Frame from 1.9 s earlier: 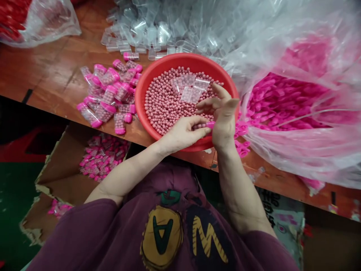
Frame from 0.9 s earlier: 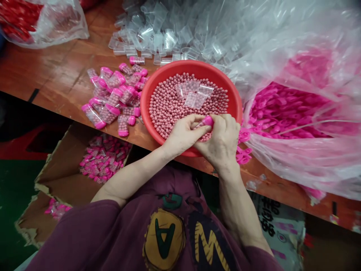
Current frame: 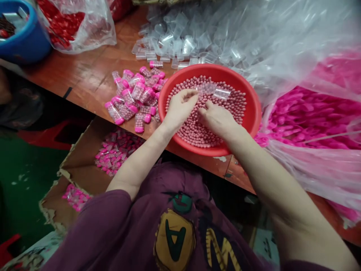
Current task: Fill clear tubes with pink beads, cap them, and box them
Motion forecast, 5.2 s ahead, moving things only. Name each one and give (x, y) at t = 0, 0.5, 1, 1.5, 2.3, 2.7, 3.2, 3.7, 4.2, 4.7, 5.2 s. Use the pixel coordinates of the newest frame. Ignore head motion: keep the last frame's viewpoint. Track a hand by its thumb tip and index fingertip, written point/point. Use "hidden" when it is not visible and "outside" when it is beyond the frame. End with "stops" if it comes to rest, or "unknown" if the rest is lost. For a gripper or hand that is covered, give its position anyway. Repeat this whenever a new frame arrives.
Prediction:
clear plastic tube: (196, 95) (190, 97) (220, 119) (212, 126) (213, 123) (217, 129) (223, 131) (226, 132) (220, 127) (215, 125) (219, 131)
pink flip cap: hidden hidden hidden hidden hidden (239, 154) (234, 124) (237, 124) (228, 120) (222, 118) (231, 123)
left hand: (197, 96)/(200, 93) (188, 99)/(191, 94) (215, 120)/(224, 114) (214, 128)/(225, 124) (221, 122)/(218, 115) (222, 131)/(226, 122) (229, 128)/(233, 130) (230, 126)/(232, 124) (237, 123)/(230, 124) (238, 124)/(227, 121) (234, 122)/(228, 124)
right hand: (202, 115)/(199, 113) (190, 124)/(195, 119) (234, 106)/(221, 102) (221, 123)/(214, 120) (265, 161)/(262, 158) (237, 160)/(238, 158) (233, 128)/(236, 118) (239, 127)/(239, 123) (234, 126)/(232, 123) (228, 130)/(221, 125) (232, 125)/(233, 115)

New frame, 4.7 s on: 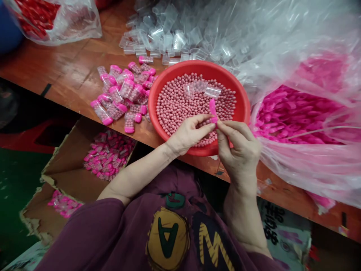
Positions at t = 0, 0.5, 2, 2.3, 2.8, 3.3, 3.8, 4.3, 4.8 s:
clear plastic tube: (206, 125) (211, 130) (199, 122) hidden hidden hidden hidden hidden hidden
pink flip cap: (214, 117) (223, 122) (203, 114) hidden hidden hidden hidden hidden hidden
clear plastic tube: (214, 126) (214, 126) (214, 126) (214, 125) (209, 125) (214, 123) (222, 119) (203, 123) (221, 108)
pink flip cap: hidden hidden hidden hidden hidden hidden hidden (250, 159) (252, 151)
left hand: (229, 123)/(218, 121) (225, 121)/(219, 124) (206, 116)/(206, 112) (144, 72)/(132, 64) (204, 126)/(208, 128) unknown
right hand: (219, 130)/(213, 125) (223, 124)/(224, 114) (198, 134)/(216, 106) (216, 125)/(211, 118) (246, 121)/(238, 117) (259, 173)/(254, 168) (243, 150)/(244, 147) (240, 153)/(241, 151) (248, 153)/(251, 152)

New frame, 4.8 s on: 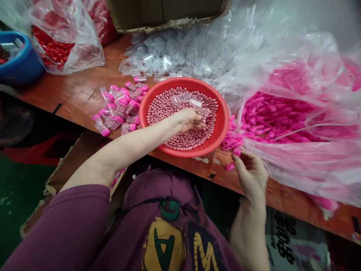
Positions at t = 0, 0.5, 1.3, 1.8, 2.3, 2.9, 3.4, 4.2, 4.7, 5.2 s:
clear plastic tube: (202, 114) (193, 122) (192, 124) (192, 125) (189, 124) (187, 122) (188, 121) (190, 123) (182, 127) (185, 136)
pink flip cap: (237, 152) (212, 119) (203, 120) (201, 122) (196, 122) (199, 118) (196, 113) (194, 118) (186, 121) (196, 131)
left hand: (202, 119)/(204, 115) (194, 123)/(192, 118) (191, 125)/(190, 120) (191, 125)/(190, 121) (191, 123)/(190, 119) (184, 121)/(188, 115) (186, 121)/(186, 115) (193, 122)/(193, 118) (194, 125)/(191, 123) (190, 129)/(186, 127)
right hand: (232, 154)/(238, 153) (211, 125)/(211, 114) (208, 123)/(201, 117) (204, 125)/(198, 119) (199, 125)/(195, 119) (200, 120)/(200, 117) (199, 117)/(198, 112) (199, 120)/(195, 118) (193, 128)/(185, 125) (182, 124)/(203, 120)

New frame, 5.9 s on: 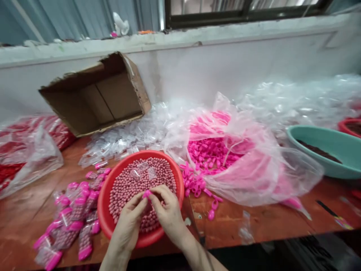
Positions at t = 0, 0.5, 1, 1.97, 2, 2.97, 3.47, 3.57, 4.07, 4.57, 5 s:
clear plastic tube: (146, 202) (143, 201) (142, 191) (144, 198) (144, 197) hidden hidden hidden hidden hidden hidden
pink flip cap: (147, 194) (144, 193) (144, 186) (147, 191) (146, 191) hidden hidden hidden hidden hidden hidden
clear tube of pink beads with pink cap: hidden hidden hidden hidden hidden hidden hidden hidden (76, 186) (137, 201) (143, 201)
bunch of pink-capped bead tubes: (62, 230) (62, 230) (62, 230) (62, 230) (62, 230) (67, 215) outside outside hidden hidden hidden
left hand: (150, 195)/(150, 191) (149, 191)/(149, 190) (144, 190)/(145, 185) (150, 193)/(150, 190) (150, 193)/(150, 190) (103, 193)/(95, 186) (29, 257)/(29, 254) (49, 228)/(51, 220) (83, 185)/(80, 178) (125, 186)/(144, 205) (135, 187)/(141, 200)
right hand: (149, 193)/(147, 193) (150, 204)/(143, 188) (140, 207)/(142, 181) (144, 200)/(146, 185) (144, 200)/(146, 185) (138, 204)/(137, 198) (133, 207)/(135, 201) (132, 207)/(137, 201) (136, 206)/(133, 197) (138, 213)/(135, 182) (142, 211)/(142, 185)

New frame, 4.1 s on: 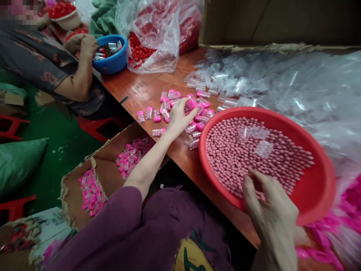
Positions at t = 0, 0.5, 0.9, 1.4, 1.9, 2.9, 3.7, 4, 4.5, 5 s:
clear tube of pink beads with pink cap: (190, 106) (260, 180) (266, 186) (266, 180) (270, 183) (261, 164) hidden hidden hidden hidden
bunch of pink-capped bead tubes: (164, 112) (164, 112) (164, 112) (164, 112) (164, 112) (164, 112) (171, 110) (157, 121) hidden hidden
bunch of pink-capped bead tubes: (202, 116) (202, 116) (202, 116) (202, 116) (202, 116) (202, 116) (202, 116) (195, 110) (199, 112) (160, 128)
left hand: (195, 110)/(194, 101) (272, 158)/(267, 191) (279, 169)/(267, 184) (286, 176)/(272, 187) (287, 182)/(273, 185) (257, 154)/(263, 154) (199, 109)/(190, 103) (171, 121)/(170, 116) (212, 103)/(213, 96) (169, 118)/(170, 117)
right hand: (242, 176)/(245, 166) (236, 181)/(277, 162) (245, 186)/(277, 170) (240, 186)/(285, 168) (247, 184)/(279, 169) (251, 187)/(305, 168) unknown

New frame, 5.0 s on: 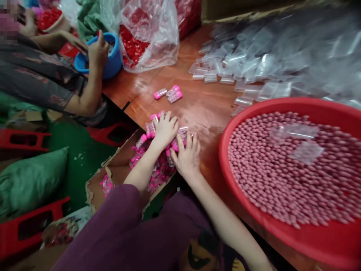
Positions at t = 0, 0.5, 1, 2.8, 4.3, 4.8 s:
small bunch of pink-capped bead tubes: (170, 94) (174, 92) (146, 131) hidden hidden hidden
bunch of empty clear tubes: hidden hidden hidden (268, 84) (273, 165) (258, 172)
left hand: (176, 122)/(177, 120) (174, 94)/(167, 86) (152, 132)/(150, 124) (228, 79)/(199, 67) (276, 182)/(293, 148) (295, 178)/(286, 177)
right hand: (172, 147)/(177, 134) (151, 179)/(148, 173) (201, 208)/(198, 199) (334, 101)/outside (279, 193)/(286, 160) (270, 200)/(267, 174)

